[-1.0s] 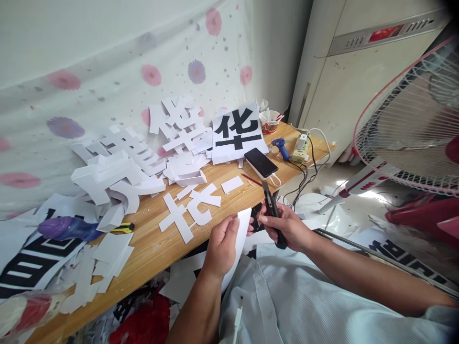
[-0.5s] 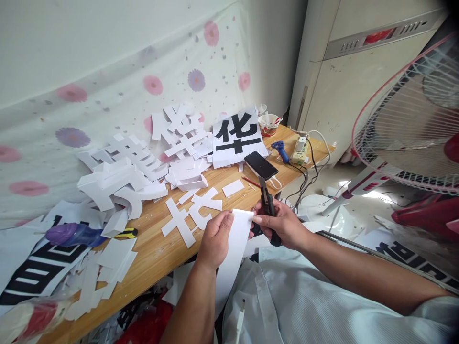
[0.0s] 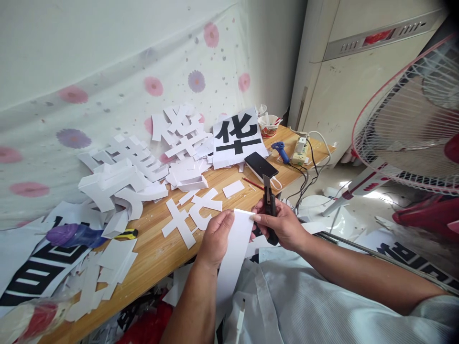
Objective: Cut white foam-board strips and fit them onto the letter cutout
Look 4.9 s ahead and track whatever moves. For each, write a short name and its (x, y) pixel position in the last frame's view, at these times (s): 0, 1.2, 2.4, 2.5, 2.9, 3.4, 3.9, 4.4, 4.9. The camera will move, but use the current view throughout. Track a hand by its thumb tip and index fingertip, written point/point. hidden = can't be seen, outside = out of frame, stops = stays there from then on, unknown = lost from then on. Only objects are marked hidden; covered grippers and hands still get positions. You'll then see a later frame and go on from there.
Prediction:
long white foam-board strip: (234, 252) (179, 227) (194, 226) (193, 227) (189, 234) (192, 231) (177, 220) (193, 232) (138, 288)
black utility knife: (270, 207) (236, 189) (236, 188) (237, 187) (243, 183) (238, 183) (249, 186) stops
flat white foam-board letter cutout: (190, 215) (190, 215) (190, 215) (190, 215) (190, 215) (190, 215) (198, 222) (216, 232) (217, 232)
left hand: (234, 213)/(243, 213) (180, 244)/(179, 232) (192, 248)/(191, 234) (190, 250)/(189, 236) (186, 259)/(187, 244) (188, 252)/(185, 237) (177, 240)/(173, 228) (192, 247)/(183, 233) (188, 234)/(184, 230)
right hand: (253, 217)/(258, 208) (241, 196)/(235, 185) (239, 195)/(232, 184) (242, 193)/(235, 183) (250, 189)/(243, 181) (238, 192)/(237, 183) (222, 210)/(216, 204) (244, 220)/(236, 211) (240, 217)/(237, 214)

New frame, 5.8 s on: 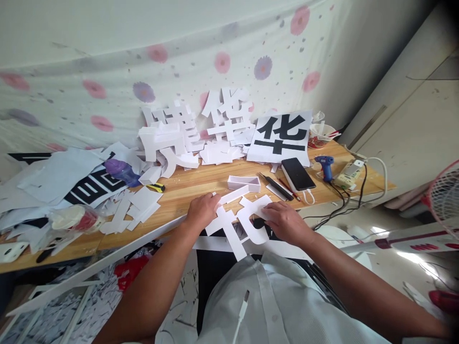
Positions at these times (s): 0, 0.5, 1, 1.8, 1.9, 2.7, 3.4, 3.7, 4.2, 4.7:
left hand: (219, 204)/(218, 203) (222, 200)/(219, 202) (227, 197)/(221, 201) (227, 198)/(221, 200) (226, 198)/(221, 200) (226, 203)/(222, 202) (226, 203)/(225, 200) stops
right hand: (270, 220)/(261, 213) (267, 219)/(261, 212) (266, 217)/(261, 212) (254, 185)/(247, 178) (254, 185)/(246, 177) (251, 186)/(244, 188) (251, 186)/(245, 188) (252, 186)/(245, 189) (251, 186)/(245, 189) (254, 186)/(248, 179)

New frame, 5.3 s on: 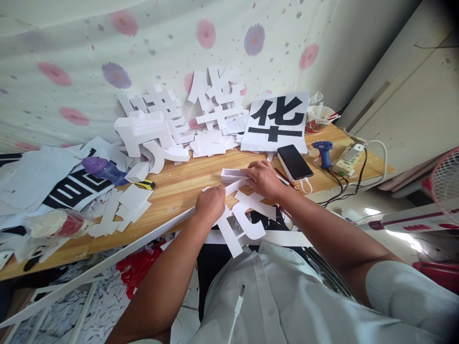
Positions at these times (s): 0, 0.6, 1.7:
long white foam-board strip: (165, 227) (165, 227) (175, 220)
right hand: (249, 178)/(240, 171) (248, 179)/(236, 166) (265, 186)/(258, 180)

